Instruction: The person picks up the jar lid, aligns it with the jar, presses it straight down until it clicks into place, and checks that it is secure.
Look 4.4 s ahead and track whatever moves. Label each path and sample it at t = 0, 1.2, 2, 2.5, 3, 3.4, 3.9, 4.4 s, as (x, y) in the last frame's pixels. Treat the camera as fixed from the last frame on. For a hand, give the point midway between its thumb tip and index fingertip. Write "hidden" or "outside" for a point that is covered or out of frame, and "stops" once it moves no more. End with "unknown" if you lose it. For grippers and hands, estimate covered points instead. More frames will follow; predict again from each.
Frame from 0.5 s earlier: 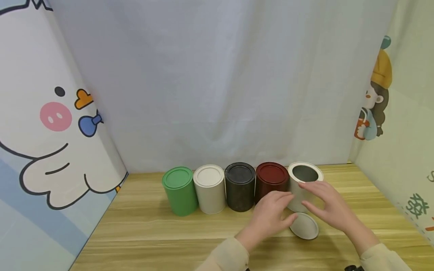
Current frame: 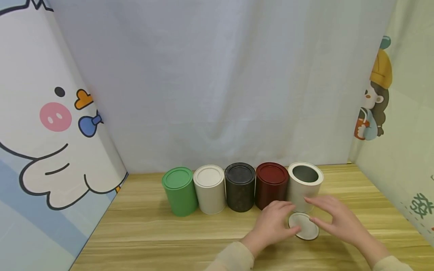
left hand: (290, 212) (292, 221) (288, 224) (287, 224) (285, 224) (286, 223) (288, 221) (290, 215)
right hand: (298, 205) (302, 222) (301, 224) (298, 224) (297, 224) (297, 224) (301, 224) (302, 219)

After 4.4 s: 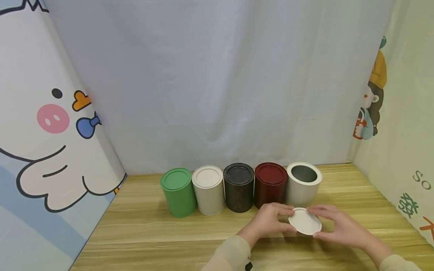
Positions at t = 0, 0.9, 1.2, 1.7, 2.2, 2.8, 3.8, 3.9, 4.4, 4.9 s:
white round jar lid: (304, 221) (306, 201) (307, 191) (306, 179) (306, 174) (305, 171) stops
left hand: (288, 215) (290, 196) (290, 187) (289, 178) (289, 177) (290, 178) (294, 186) stops
right hand: (301, 219) (304, 200) (304, 192) (303, 181) (303, 175) (301, 172) stops

